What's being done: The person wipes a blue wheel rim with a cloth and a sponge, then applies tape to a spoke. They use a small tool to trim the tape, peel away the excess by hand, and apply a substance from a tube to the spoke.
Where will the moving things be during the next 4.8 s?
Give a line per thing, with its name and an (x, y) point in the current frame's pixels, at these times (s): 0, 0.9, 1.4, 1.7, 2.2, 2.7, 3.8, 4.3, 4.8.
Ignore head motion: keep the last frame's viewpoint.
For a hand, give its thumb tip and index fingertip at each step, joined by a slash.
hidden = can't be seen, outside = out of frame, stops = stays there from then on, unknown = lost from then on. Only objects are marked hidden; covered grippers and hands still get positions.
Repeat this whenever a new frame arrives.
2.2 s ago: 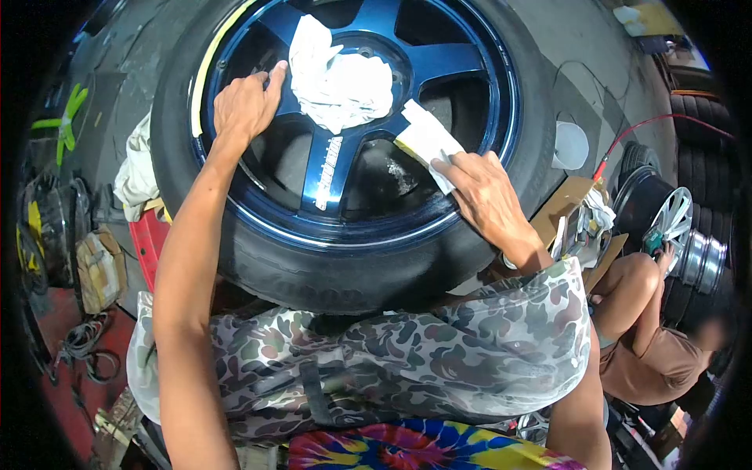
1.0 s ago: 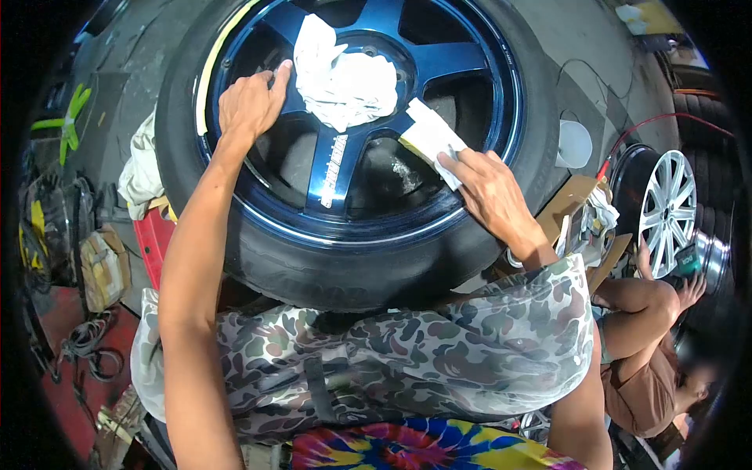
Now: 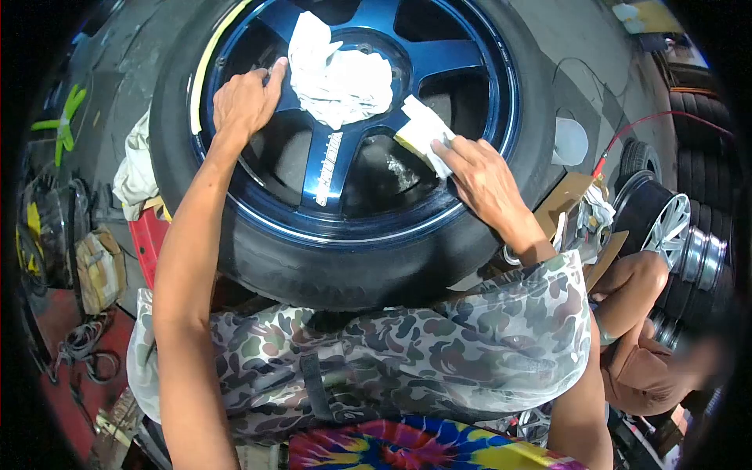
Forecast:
purple and white sanding sponge: (442, 157) (509, 144) (513, 148) (508, 150) (505, 151) (502, 150) (509, 152) (509, 154) (514, 160)
yellow masking tape strips: (410, 141) (410, 141) (410, 141) (410, 141) (410, 141) (410, 141) (427, 154) (426, 165) (432, 219)
left hand: (286, 61)/(264, 74) (420, 160)/(414, 111) (429, 184)/(419, 128) (445, 197)/(428, 141) (435, 200)/(435, 154) (398, 107)/(391, 93) (402, 149)/(408, 137) (410, 164)/(428, 145) (435, 235)/(431, 225)
right hand: (454, 173)/(434, 142) (504, 139)/(507, 142) (501, 146)/(514, 151) (495, 146)/(509, 156) (492, 145)/(505, 153) (489, 145)/(503, 152) (496, 147)/(509, 155) stops

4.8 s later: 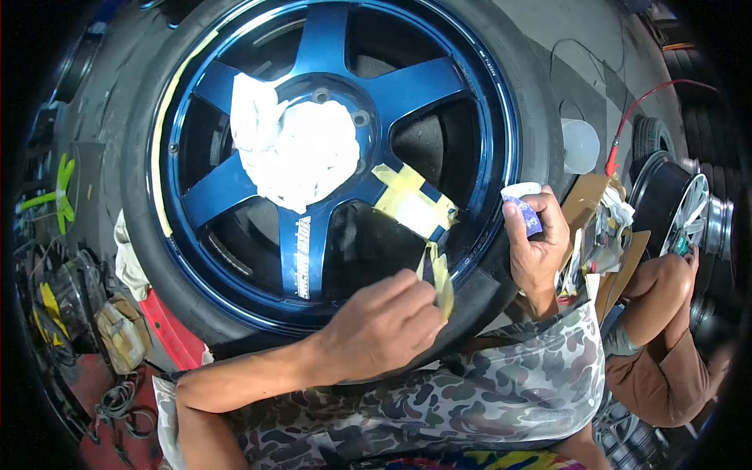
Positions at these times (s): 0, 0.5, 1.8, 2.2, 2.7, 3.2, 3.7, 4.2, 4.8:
purple and white sanding sponge: (523, 208) (537, 204) (526, 203) (528, 201) (532, 196) (503, 211) (462, 210) (500, 181) (491, 191)
yellow masking tape strips: (438, 280) (361, 250) (396, 237) (341, 245) (370, 299) (380, 301) (385, 306) (382, 306) (388, 303)
left hand: (437, 318)/(431, 312) (378, 241)/(377, 228) (407, 237)/(399, 233) (329, 209)/(326, 204) (381, 254)/(371, 260) (391, 244)/(393, 243) (399, 249)/(390, 256) (407, 249)/(401, 237) (404, 246)/(404, 245)
right hand: (504, 200)/(518, 206) (520, 195)/(531, 202) (514, 192)/(528, 195) (513, 191)/(526, 193) (518, 183)/(528, 189) (464, 217)/(478, 193) (417, 220)/(447, 187) (467, 169)/(484, 143) (456, 181)/(462, 161)

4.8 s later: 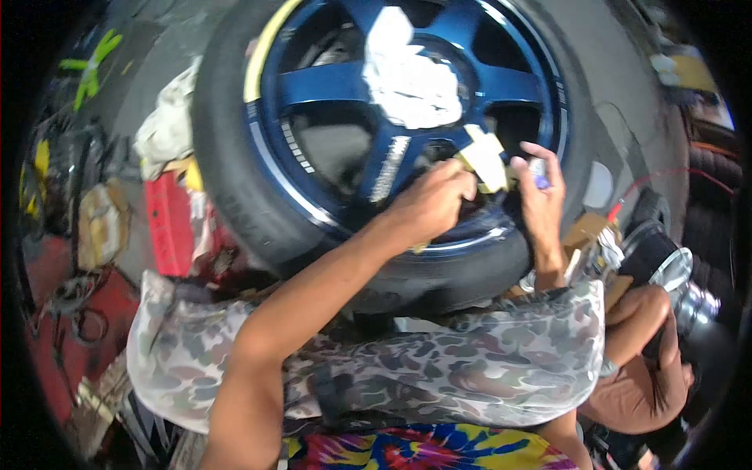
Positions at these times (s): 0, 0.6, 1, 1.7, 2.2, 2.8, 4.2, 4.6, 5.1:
purple and white sanding sponge: (539, 174) (527, 179) (569, 227) hidden hidden hidden hidden hidden hidden
yellow masking tape strips: (419, 247) (370, 234) hidden hidden (141, 226) hidden (380, 223) (362, 258) (365, 258)
small metal craft knife: hidden hidden hidden hidden hidden hidden (504, 152) (479, 162) (476, 167)
left hand: (464, 191)/(464, 190) (437, 190)/(468, 162) (189, 185)/(183, 182) (208, 198)/(201, 199) (111, 195)/(107, 204) (189, 217)/(183, 215) (453, 165)/(450, 175) (434, 236)/(416, 228) (436, 235)/(411, 228)
right hand: (517, 157)/(523, 145) (536, 153)/(523, 150) (564, 207)/(557, 211) (585, 224)/(582, 222) (537, 224)/(537, 216) (537, 224)/(538, 214) (511, 159)/(513, 142) (487, 158)/(490, 155) (501, 167)/(498, 161)

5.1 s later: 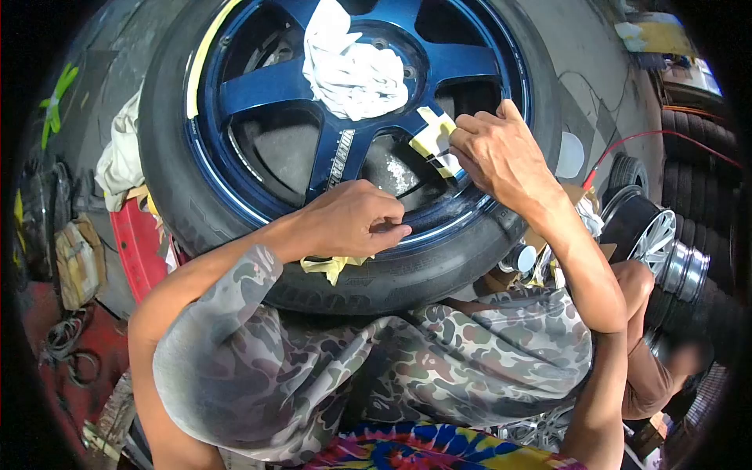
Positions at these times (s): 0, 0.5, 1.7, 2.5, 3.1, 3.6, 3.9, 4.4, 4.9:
yellow masking tape strips: (334, 267) (333, 265) (333, 266) (333, 265) (331, 265) (319, 259) (368, 214) (400, 236) (412, 219)
small metal craft knife: (442, 154) (445, 162) (445, 153) (436, 150) (449, 161) (480, 135) (516, 146) (510, 161) (513, 145)
left hand: (405, 233)/(378, 228) (406, 230)/(382, 225) (407, 232)/(381, 227) (408, 232)/(380, 226) (405, 233)/(378, 228) (401, 215)/(375, 209) (440, 169)/(434, 150) (455, 186)/(437, 175) (450, 158)/(433, 160)
right hand: (469, 151)/(464, 145) (468, 152)/(467, 147) (463, 145)/(465, 139) (453, 139)/(457, 133) (466, 148)/(467, 140) (493, 134)/(492, 127) (514, 151)/(520, 146) (502, 173)/(507, 160) (501, 150)/(504, 150)

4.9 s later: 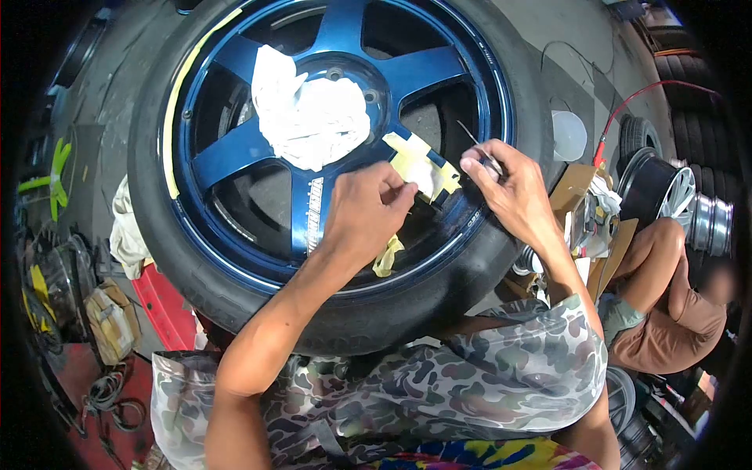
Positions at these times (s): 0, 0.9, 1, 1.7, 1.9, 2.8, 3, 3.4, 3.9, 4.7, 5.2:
yellow masking tape strips: (388, 255) hidden hidden (404, 218) (402, 237) (357, 227) (361, 239) (347, 295) (384, 251) (371, 259) hidden
small metal craft knife: (483, 153) (472, 124) (485, 123) (510, 132) (512, 132) (507, 168) (489, 179) (490, 173) (481, 173) (474, 202) (472, 208)
left hand: (415, 185)/(399, 189) (404, 134)/(390, 134) (402, 136)/(387, 136) (425, 166)/(418, 162) (428, 206)/(424, 202) (385, 176)/(355, 179) (389, 187)/(394, 165) (430, 247)/(436, 236) (386, 198)/(392, 196) (397, 246)/(394, 224) (395, 225)/(389, 226)
right hand: (469, 162)/(476, 160) (449, 129)/(459, 134) (456, 127)/(465, 136) (475, 132)/(471, 138) (476, 129)/(472, 137) (473, 182)/(478, 174) (466, 198)/(472, 179) (473, 181)/(475, 176) (490, 183)/(483, 163) (482, 212)/(474, 189) (476, 215)/(469, 196)

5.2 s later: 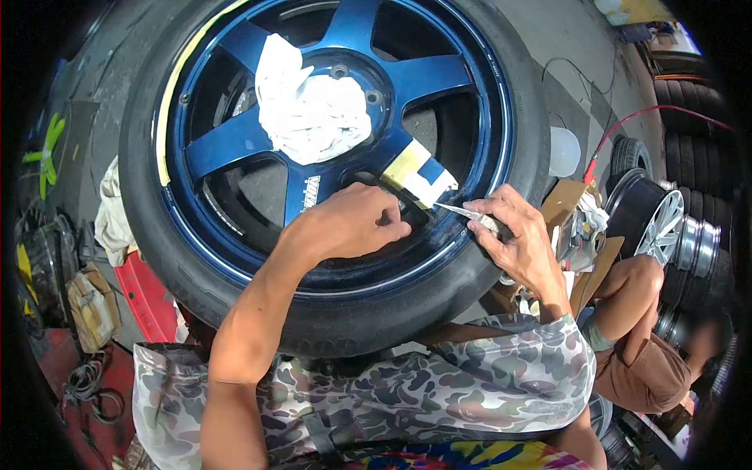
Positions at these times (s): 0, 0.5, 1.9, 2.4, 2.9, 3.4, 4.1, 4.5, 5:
yellow masking tape strips: hidden hidden hidden hidden (379, 190) (377, 190) (374, 192) (365, 188) (383, 169)
small metal craft knife: (472, 216) (470, 229) (443, 226) (443, 221) (445, 223) (444, 219) (469, 252) (469, 252) (490, 191)
left hand: (394, 228)/(386, 228) (386, 230)/(389, 233) (410, 216)/(418, 205) (419, 214)/(412, 204) (422, 212)/(418, 209) (414, 211)/(409, 205) (418, 206)/(413, 203) (420, 212)/(411, 202) (423, 209)/(420, 202)
right hand: (476, 223)/(471, 204) (471, 236)/(469, 221) (449, 233)/(450, 228) (453, 228)/(458, 227) (453, 227)/(457, 228) (454, 224)/(453, 220) (437, 216)/(435, 223) (443, 220)/(441, 225) (465, 189)/(463, 194)

